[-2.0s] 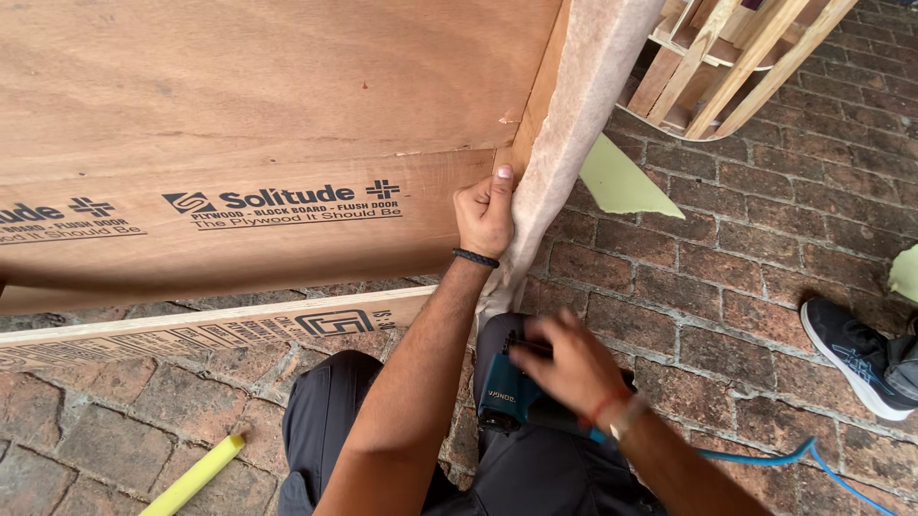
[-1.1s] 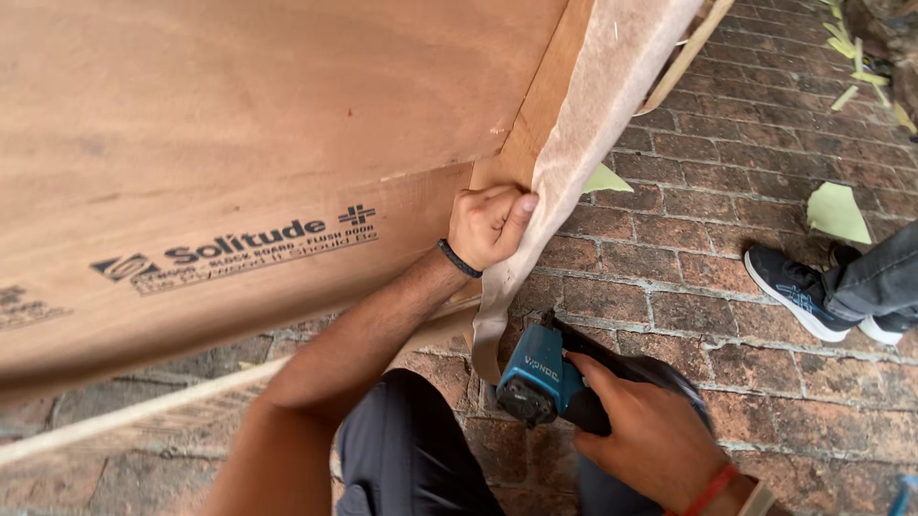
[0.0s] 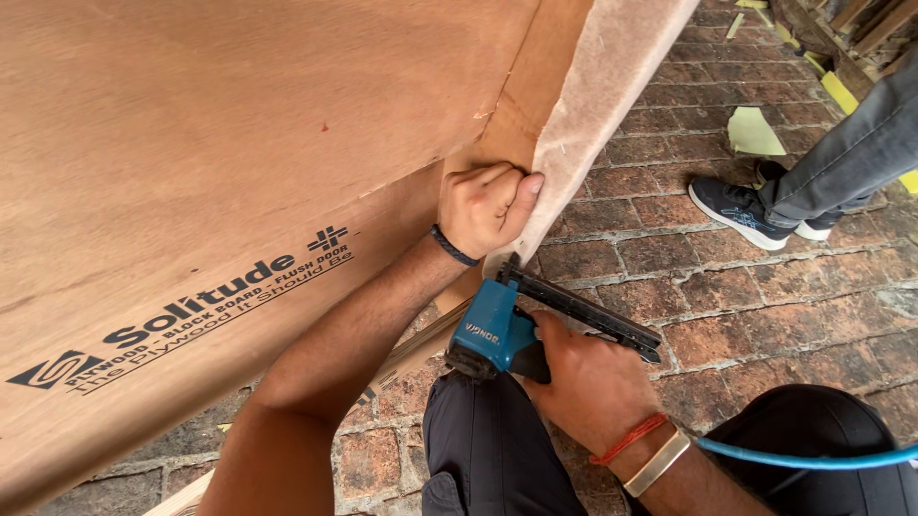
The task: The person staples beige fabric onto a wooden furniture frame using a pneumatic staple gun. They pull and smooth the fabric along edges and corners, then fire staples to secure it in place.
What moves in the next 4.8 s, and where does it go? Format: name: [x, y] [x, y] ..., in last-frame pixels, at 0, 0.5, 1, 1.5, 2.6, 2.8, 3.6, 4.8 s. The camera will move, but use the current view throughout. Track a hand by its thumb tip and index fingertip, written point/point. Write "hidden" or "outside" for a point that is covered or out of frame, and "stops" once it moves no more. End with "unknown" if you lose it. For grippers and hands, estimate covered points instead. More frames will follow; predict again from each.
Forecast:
blue pneumatic staple gun: [499, 333] [514, 329] [614, 366] [540, 353] [540, 361] [540, 361] [546, 350] [488, 276]
beige fabric cover: [595, 100] [589, 95] [557, 63] [513, 30] [503, 40] [517, 29] [526, 20] [533, 38]
left hand: [539, 177]/[514, 199] [534, 174]/[512, 195] [492, 153]/[492, 160] [487, 149]/[485, 178] [454, 177]/[457, 186] [457, 172]/[458, 180] [493, 161]/[474, 171] [494, 157]/[485, 148]
right hand: [525, 381]/[539, 312] [544, 379]/[551, 292] [635, 419]/[618, 332] [572, 403]/[543, 333] [551, 88]/[489, 90] [557, 127]/[520, 86] [586, 395]/[571, 330] [535, 329]/[531, 254]

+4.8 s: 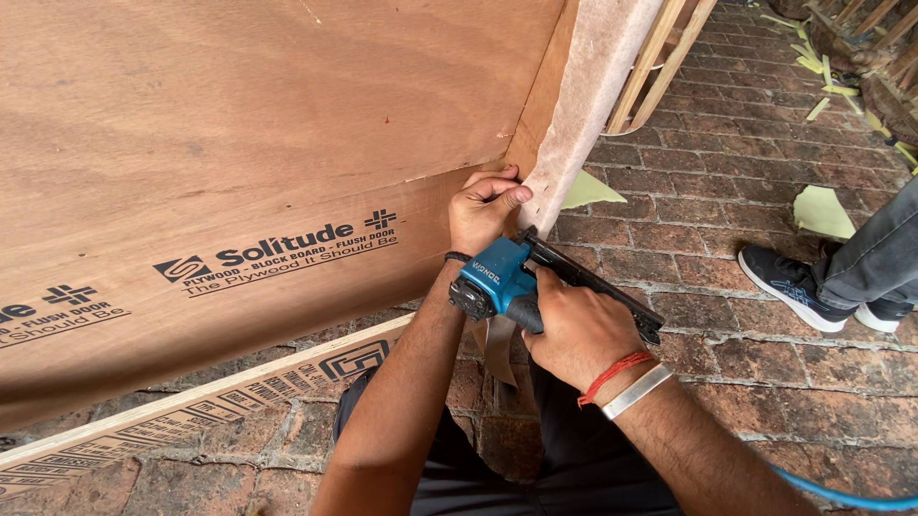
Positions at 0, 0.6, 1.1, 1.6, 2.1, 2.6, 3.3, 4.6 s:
blue pneumatic staple gun: [505, 281] [556, 288] [553, 293] [546, 343] [536, 338] [561, 355] [544, 337] [786, 258]
beige fabric cover: [585, 100] [605, 28] outside outside [526, 23] [476, 173] [503, 126] [503, 126]
left hand: [531, 190]/[525, 182] [536, 161]/[529, 146] [533, 128]/[529, 110] [594, 146]/[521, 69] [546, 135]/[563, 72] [474, 377]/[474, 362] [458, 282]/[443, 289] outside
right hand: [538, 334]/[546, 271] [567, 339]/[578, 248] [582, 347]/[577, 242] [557, 392]/[559, 314] [552, 381]/[553, 317] [574, 398]/[578, 330] [557, 382]/[559, 312] [812, 330]/[800, 334]

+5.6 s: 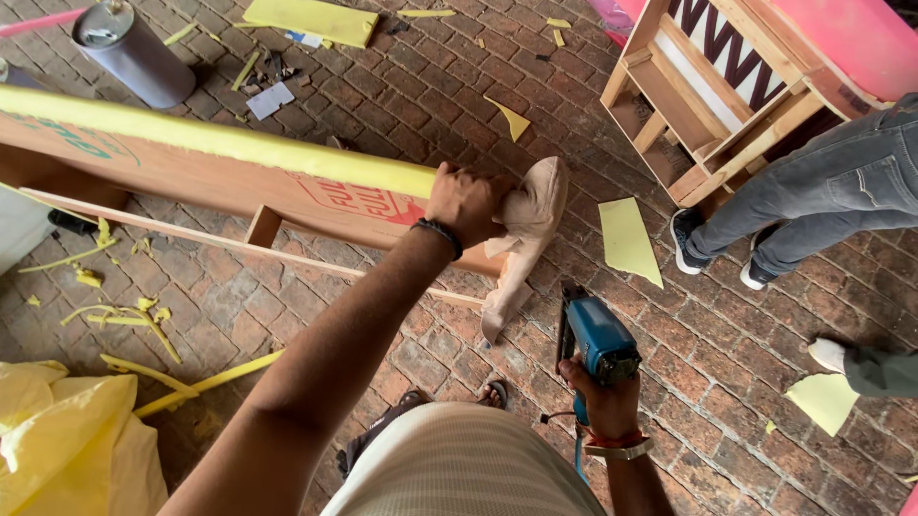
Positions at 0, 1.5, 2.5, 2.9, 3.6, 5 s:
blue pneumatic staple gun: [597, 341] [442, 267] [469, 328] [567, 352] [687, 267] [644, 150]
plywood furniture panel with yellow foam edge: [258, 186] [239, 176] [239, 176] [239, 176] [239, 176] [349, 207]
beige fabric cover: [528, 229] [521, 204] [521, 204] [521, 204] [521, 204] [425, 277]
left hand: [506, 236]/[513, 184] [381, 293]/[374, 240] [431, 368]/[410, 297] [479, 375]/[484, 321] [541, 226]/[540, 183] [498, 238]/[483, 235]
right hand: [567, 366]/[576, 364] [427, 305]/[436, 298] [434, 348]/[448, 320] [537, 364]/[533, 337] [664, 284]/[636, 266] [644, 170]/[637, 168]

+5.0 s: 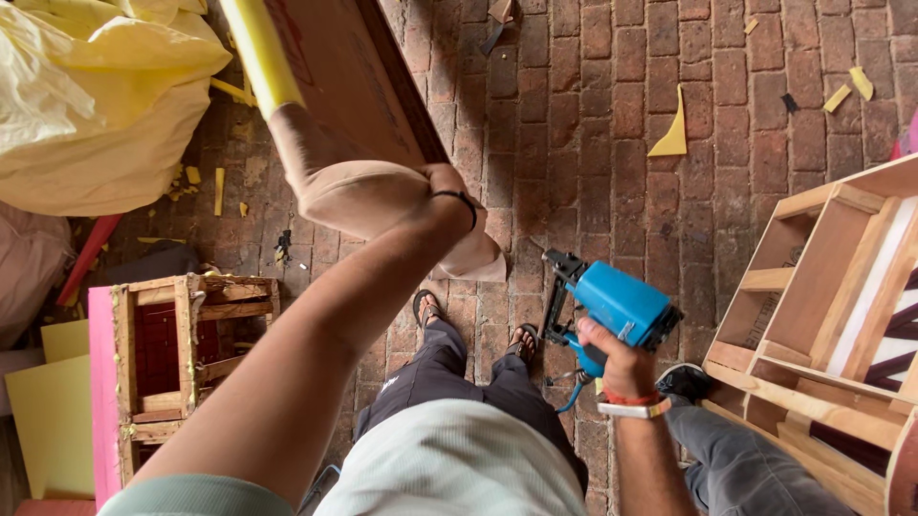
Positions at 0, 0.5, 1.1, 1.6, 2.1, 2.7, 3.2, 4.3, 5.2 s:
blue pneumatic staple gun: [617, 307] [641, 326] [603, 269] [589, 273] [552, 241] [479, 167] [453, 158] [446, 105] [377, 117]
plywood furniture panel with yellow foam edge: [344, 79] [335, 85] [318, 79] [318, 79] [318, 79] outside outside [274, 20] [258, 10]
beige fabric cover: [361, 196] [356, 214] [390, 200] [383, 193] [365, 201] [367, 207] [348, 220] [367, 196] [351, 191]
left hand: [451, 229]/[447, 214] [471, 243]/[466, 228] [448, 252]/[448, 238] [404, 230]/[401, 212] [330, 203]/[312, 171] [342, 137]/[310, 79] [347, 150]/[313, 63] [313, 140]/[301, 79] [347, 203]/[277, 118]
right hand: [590, 322]/[593, 313] [619, 340]/[617, 340] [580, 288]/[583, 282] [564, 295]/[568, 283] [526, 266]/[523, 247] [455, 200]/[456, 193] [438, 189]/[438, 186] [436, 140]/[437, 132] [376, 153]/[401, 126]

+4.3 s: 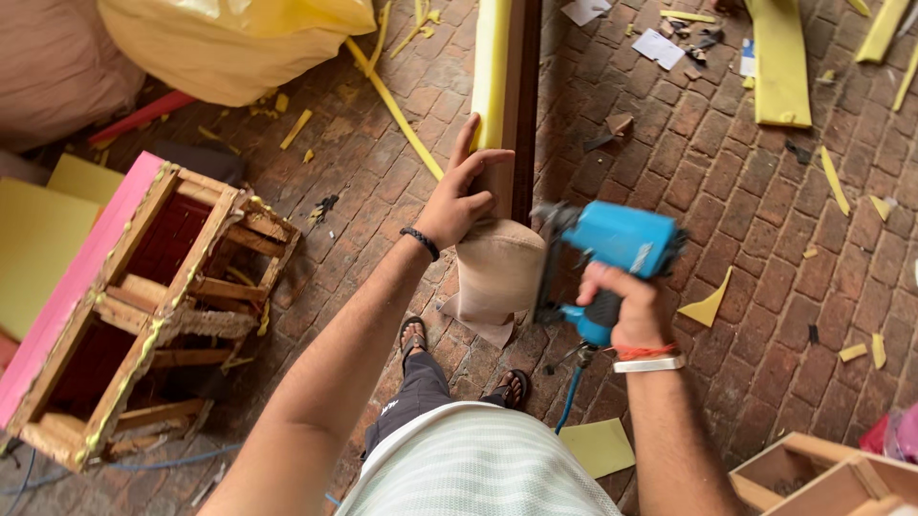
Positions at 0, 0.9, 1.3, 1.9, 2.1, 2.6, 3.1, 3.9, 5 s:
blue pneumatic staple gun: [617, 247] [547, 214] [540, 239] [441, 219] [366, 178] [270, 179] [368, 197] [451, 236] [314, 326]
plywood furniture panel with yellow foam edge: [505, 93] [501, 82] [496, 79] [423, 62] [372, 51] [320, 74] [319, 94] [329, 98] [329, 98]
beige fabric cover: [496, 265] [490, 258] [486, 254] [387, 229] [320, 191] [246, 186] [258, 193] [265, 198] [265, 198]
left hand: [485, 201]/[510, 156] [492, 272]/[473, 174] [490, 271]/[470, 176] [368, 227]/[367, 138] [290, 194]/[296, 112] [206, 197]/[213, 134] [192, 186]/[185, 132] [288, 241]/[267, 229] [171, 381]/[177, 368]
right hand: [594, 269]/[593, 258] [537, 246]/[554, 227] [517, 295]/[549, 244] [423, 248]/[455, 229] [333, 215]/[381, 194] [244, 212]/[288, 192] [360, 218]/[379, 206] [447, 259]/[450, 238] [318, 349]/[318, 324]

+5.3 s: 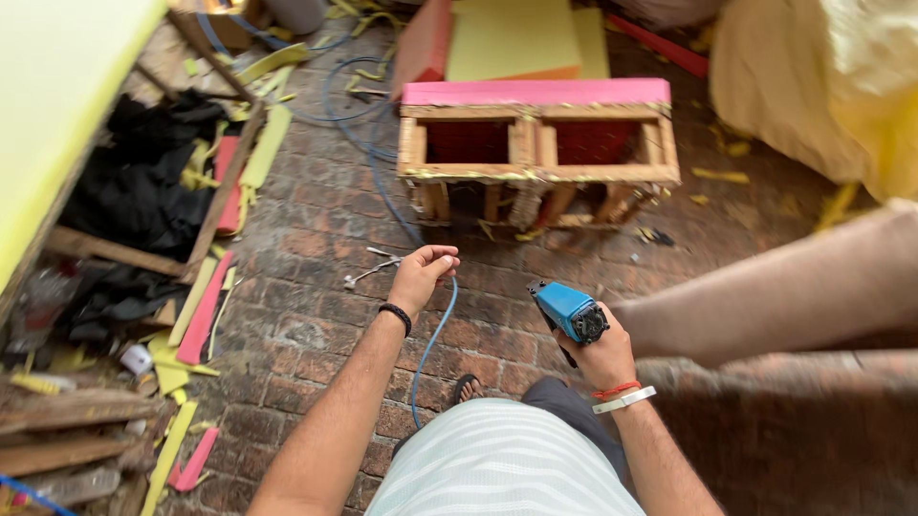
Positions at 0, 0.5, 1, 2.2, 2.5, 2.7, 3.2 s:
blue pneumatic staple gun: [568, 312] [421, 191] [271, 162] outside outside outside outside
left hand: [449, 257]/[456, 251] [304, 220]/[310, 215] [189, 216]/[195, 211] outside outside outside outside
right hand: [558, 331]/[574, 310] [418, 207]/[424, 188] [285, 175]/[290, 158] outside/[0, 244] outside outside outside

